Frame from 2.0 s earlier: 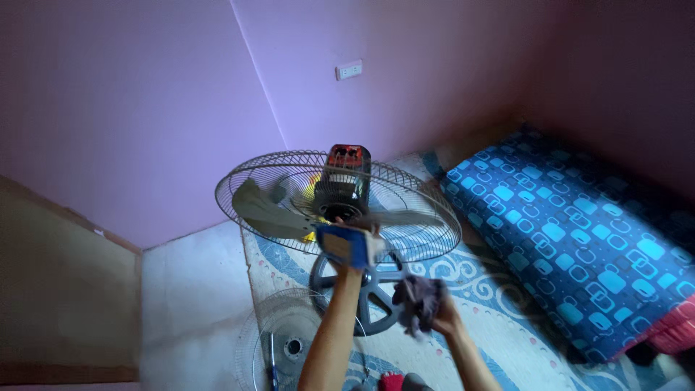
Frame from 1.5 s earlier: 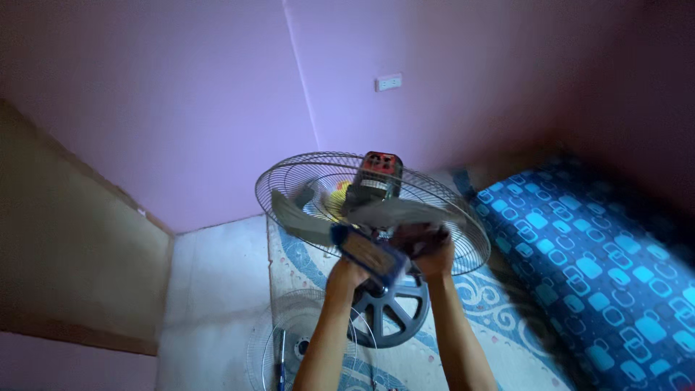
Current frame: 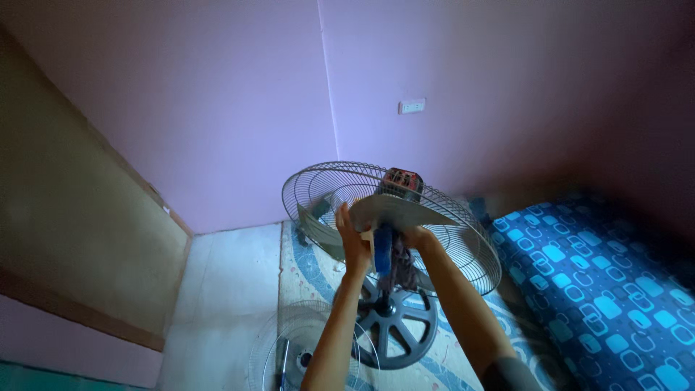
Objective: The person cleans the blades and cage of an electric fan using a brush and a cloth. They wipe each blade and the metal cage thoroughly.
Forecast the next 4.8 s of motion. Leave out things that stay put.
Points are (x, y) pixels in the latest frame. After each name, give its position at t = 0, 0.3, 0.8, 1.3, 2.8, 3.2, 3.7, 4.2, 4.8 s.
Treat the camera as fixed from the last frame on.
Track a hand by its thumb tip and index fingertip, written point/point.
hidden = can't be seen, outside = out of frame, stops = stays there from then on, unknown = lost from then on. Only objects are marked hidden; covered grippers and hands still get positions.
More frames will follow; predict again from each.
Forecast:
blue scrub brush: (381, 250) (381, 246) (383, 250) (379, 250) (375, 252) (376, 255) (388, 257) (393, 258) (401, 300)
dark purple cloth: (404, 264) (413, 239) (404, 268) (399, 265) (402, 276) (408, 281) (414, 297) (392, 307) (436, 298)
left hand: (372, 225)/(345, 205) (371, 224)/(348, 200) (373, 226)/(356, 202) (375, 231)/(352, 208) (369, 237)/(367, 229) (368, 235)/(368, 230) (384, 236)/(382, 236) (391, 240)/(385, 235) (405, 273)/(395, 253)
right hand: (392, 215)/(387, 214) (428, 210)/(424, 206) (404, 211)/(398, 211) (402, 202)/(396, 201) (399, 246)/(397, 232) (411, 254)/(414, 254) (401, 251)/(393, 249) (403, 271)/(392, 267) (431, 268)/(420, 264)

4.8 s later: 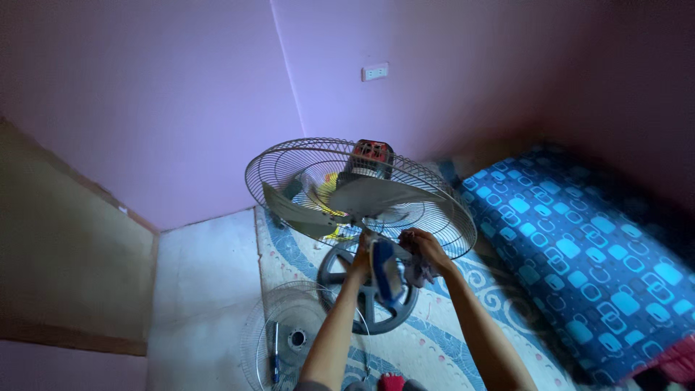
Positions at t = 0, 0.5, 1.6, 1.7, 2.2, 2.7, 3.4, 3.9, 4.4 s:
blue scrub brush: (384, 272) (394, 266) (381, 265) (381, 262) (382, 252) (382, 258) (377, 258) (389, 255) (377, 247)
dark purple cloth: (418, 265) (428, 281) (426, 272) (417, 272) (408, 244) (405, 257) (407, 271) (453, 295) (411, 260)
left hand: (386, 245)/(374, 226) (386, 241)/(384, 233) (376, 239)/(365, 227) (376, 238)/(368, 228) (386, 240)/(380, 229) (383, 239)/(374, 231) (363, 230)/(363, 231) (377, 234)/(379, 229) (382, 234)/(386, 228)
right hand: (411, 237)/(400, 234) (433, 249)/(426, 241) (411, 234)/(400, 230) (404, 227)/(394, 221) (399, 202)/(402, 201) (391, 228)/(386, 234) (409, 251)/(397, 246) (444, 252)/(454, 243) (393, 227)/(388, 225)

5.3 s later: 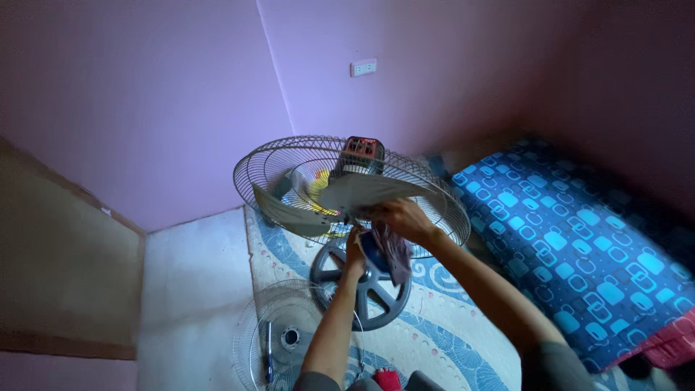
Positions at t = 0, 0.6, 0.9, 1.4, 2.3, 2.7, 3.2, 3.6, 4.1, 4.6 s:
blue scrub brush: (374, 251) (365, 249) (363, 250) (355, 250) (358, 249) (355, 252) (351, 247) stops
dark purple cloth: (393, 245) (415, 234) (389, 251) (385, 250) (380, 270) (380, 253) (366, 255) (371, 255) (371, 239) (373, 259)
left hand: (367, 229)/(368, 225) (360, 228)/(359, 223) (349, 225)/(352, 219) (343, 225)/(347, 227) (348, 224)/(346, 220) (351, 224)/(341, 219) (349, 224)/(345, 220) (344, 223)/(343, 215) (350, 221)/(346, 217) (351, 223)/(342, 211)
right hand: (380, 221)/(364, 213) (414, 232)/(401, 216) (382, 227)/(376, 216) (389, 232)/(383, 220) (371, 221)/(360, 204) (366, 218)/(364, 211) (364, 219)/(356, 201) (366, 214)/(367, 198) (370, 219)/(365, 198) (373, 219)/(372, 200)

